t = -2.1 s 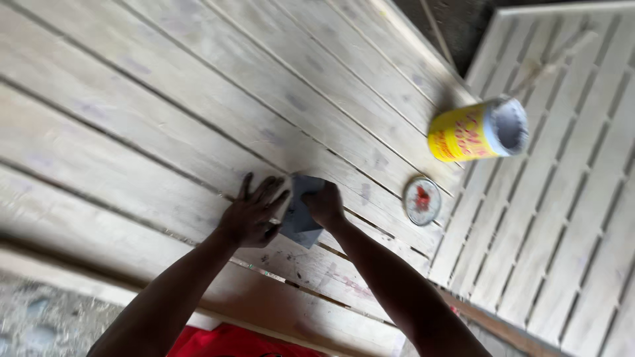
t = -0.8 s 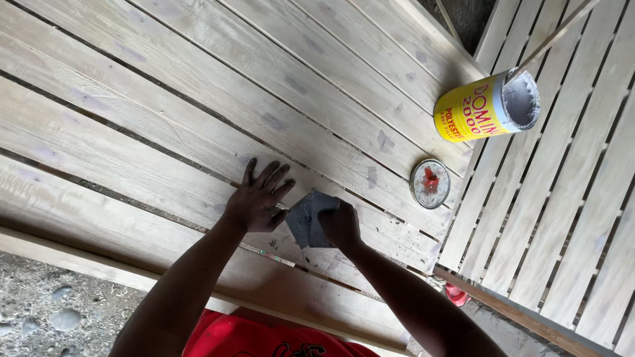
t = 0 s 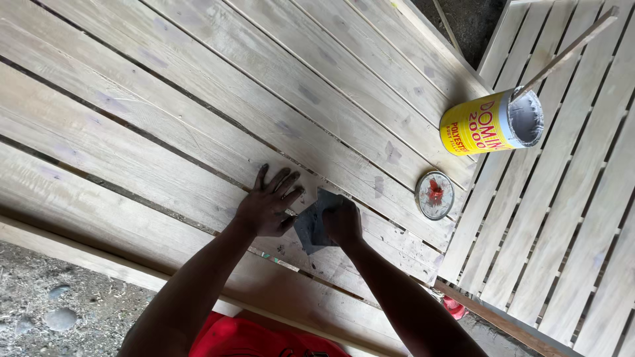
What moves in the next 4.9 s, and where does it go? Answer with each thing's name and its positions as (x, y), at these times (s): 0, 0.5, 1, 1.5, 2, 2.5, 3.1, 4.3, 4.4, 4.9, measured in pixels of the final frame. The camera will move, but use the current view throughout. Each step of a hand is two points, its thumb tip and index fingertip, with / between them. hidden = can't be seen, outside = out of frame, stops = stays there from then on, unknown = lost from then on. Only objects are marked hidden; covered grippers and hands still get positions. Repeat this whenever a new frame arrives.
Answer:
small gray metal scraper blade: (310, 231) (308, 229) (316, 228) (316, 228) (316, 228) (312, 223) (315, 210) (320, 211) (316, 204) (312, 213)
large gray metal scraper blade: (328, 215) (336, 220) (323, 182) (348, 249) (383, 250) (317, 206) (342, 199) (326, 194) (326, 199) (327, 182)
left hand: (292, 219)/(299, 189) (291, 218)/(298, 190) (290, 217)/(298, 189) (337, 244)/(328, 243) (283, 282)/(294, 254) (314, 280)/(315, 252) (302, 224)/(306, 201) (320, 196)/(317, 189) (318, 209)/(315, 203) (316, 185)/(312, 176)
right hand: (329, 210)/(331, 207) (334, 215)/(336, 208) (320, 186)/(327, 180) (354, 245)/(350, 240) (383, 265)/(381, 238) (327, 219)/(315, 204) (348, 214)/(334, 194) (333, 193)/(324, 187) (334, 207)/(324, 200) (336, 188)/(330, 169)

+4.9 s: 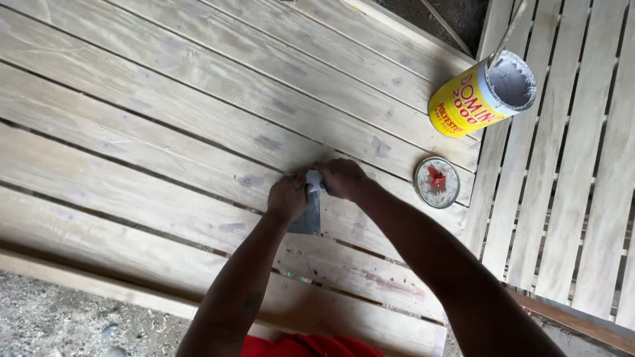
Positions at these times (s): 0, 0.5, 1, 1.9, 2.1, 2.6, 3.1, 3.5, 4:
small gray metal scraper blade: (306, 213) (301, 196) (303, 204) (300, 200) (301, 196) (308, 208) (301, 206) stops
large gray metal scraper blade: (315, 180) (312, 200) (313, 198) (311, 206) (311, 215) (331, 196) (309, 190) (303, 184) (301, 190)
left hand: (306, 185)/(302, 177) (307, 196)/(301, 191) (306, 203)/(300, 199) (305, 209)/(301, 201) (309, 220)/(306, 213) (300, 210)/(307, 187) (297, 218)/(288, 181) (297, 183)/(294, 172) (294, 191)/(296, 183)
right hand: (324, 185)/(316, 167) (324, 196)/(316, 178) (320, 202)/(315, 185) (318, 209)/(317, 195) (326, 222)/(320, 206) (342, 202)/(343, 185) (321, 198)/(316, 179) (313, 191)/(310, 168) (313, 196)/(312, 177)

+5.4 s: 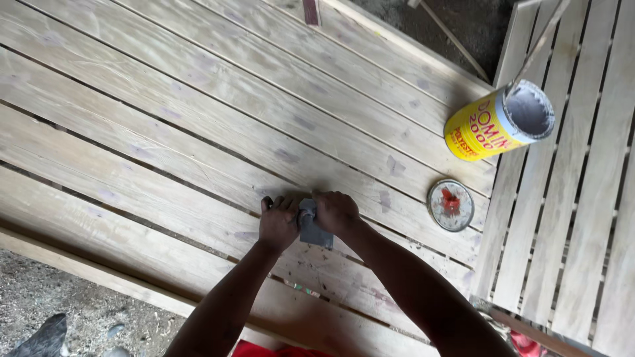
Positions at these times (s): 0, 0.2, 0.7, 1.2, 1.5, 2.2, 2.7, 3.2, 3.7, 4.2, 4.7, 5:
small gray metal scraper blade: (316, 228) (316, 225) (311, 211) (315, 208) (321, 217) (324, 222) (326, 227) (340, 213) (353, 201) (351, 199) (350, 199) (353, 192)
large gray metal scraper blade: (309, 209) (308, 204) (302, 220) (316, 222) (325, 212) (332, 195) (331, 210) (329, 236) (369, 219) (343, 218) (341, 220) (342, 208)
left hand: (301, 207)/(299, 199) (300, 210)/(297, 202) (296, 219)/(292, 210) (308, 225)/(306, 215) (318, 214)/(319, 206) (328, 196)/(323, 189) (324, 212)/(320, 210) (322, 247)/(319, 239) (332, 226)/(343, 207) (336, 216)/(336, 208) stops
right hand: (317, 217)/(319, 197) (315, 217)/(319, 203) (309, 211)/(308, 206) (321, 227)/(322, 206) (333, 215)/(332, 196) (344, 197)/(343, 185) (340, 216)/(342, 203) (342, 250)/(340, 235) (374, 234)/(382, 221) (353, 219)/(353, 208) stops

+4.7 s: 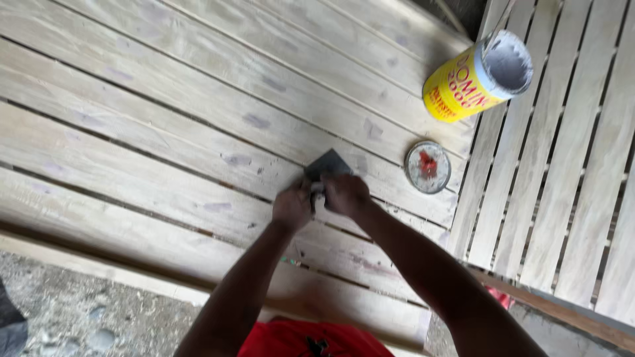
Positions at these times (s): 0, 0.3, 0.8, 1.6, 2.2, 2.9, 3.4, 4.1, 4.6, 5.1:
small gray metal scraper blade: (326, 170) (329, 162) (324, 170) (329, 159) (317, 169) (332, 164) (322, 168) (337, 160) (365, 218) (409, 310)
large gray metal scraper blade: (317, 190) (318, 179) (319, 168) (315, 175) (315, 171) (314, 179) (316, 153) (387, 236) (443, 322) outside
left hand: (313, 190)/(308, 182) (314, 186)/(309, 178) (315, 176)/(312, 166) (311, 178)/(307, 168) (309, 168)/(306, 158) (312, 183)/(308, 177) (314, 159)/(308, 147) (331, 172)/(330, 141) unknown
right hand: (327, 191)/(328, 176) (328, 189)/(328, 176) (329, 183)/(335, 173) (324, 180)/(324, 166) (325, 172)/(327, 165) (324, 187)/(325, 175) (324, 162)/(326, 145) (385, 247)/(384, 240) (427, 328)/(449, 320) outside/(459, 352)

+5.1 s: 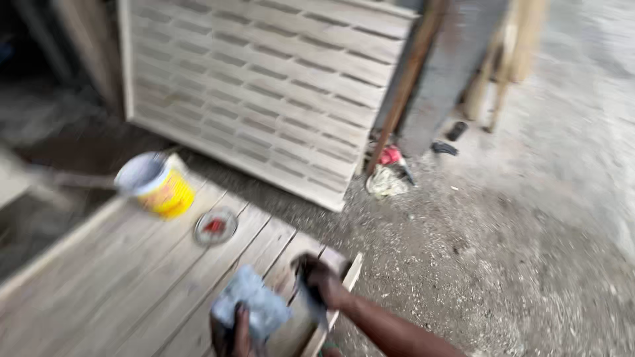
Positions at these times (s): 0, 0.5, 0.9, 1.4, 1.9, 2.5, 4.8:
small gray metal scraper blade: (250, 304) outside outside outside outside outside outside
large gray metal scraper blade: (314, 300) outside outside (131, 340) (219, 332) outside hidden
left hand: (249, 329)/(237, 314) outside outside outside outside outside outside/(326, 348)
right hand: (308, 282)/(291, 263) outside outside (163, 350)/(136, 332) (216, 301)/(210, 304) outside outside

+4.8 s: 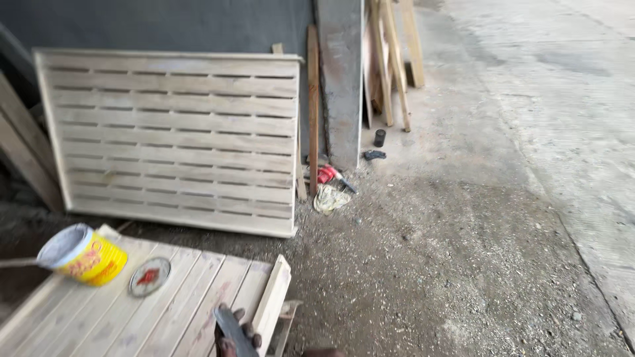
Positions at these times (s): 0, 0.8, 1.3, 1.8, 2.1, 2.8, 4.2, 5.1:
small gray metal scraper blade: (234, 332) (298, 214) (263, 172) (199, 193) (188, 197) (105, 164) (104, 272) (86, 253)
large gray metal scraper blade: hidden (315, 181) (296, 139) (266, 183) (213, 150) (107, 181) (50, 243) (81, 144)
long wooden stirring stick: (20, 263) (20, 263) (20, 263) (20, 263) (20, 263) (20, 263) outside (52, 158)
left hand: (242, 331)/(236, 309) (287, 207)/(278, 197) (258, 172)/(262, 172) (188, 196)/(190, 198) (174, 198)/(175, 203) (111, 164)/(108, 168) (90, 285)/(96, 282) (83, 255)/(82, 259)
right hand: outside/(307, 354) (324, 183)/(317, 174) (298, 139)/(294, 135) (260, 176)/(256, 180) (192, 152)/(193, 163) (111, 170)/(119, 172) (13, 265)/(26, 260) (59, 131)/(56, 140)

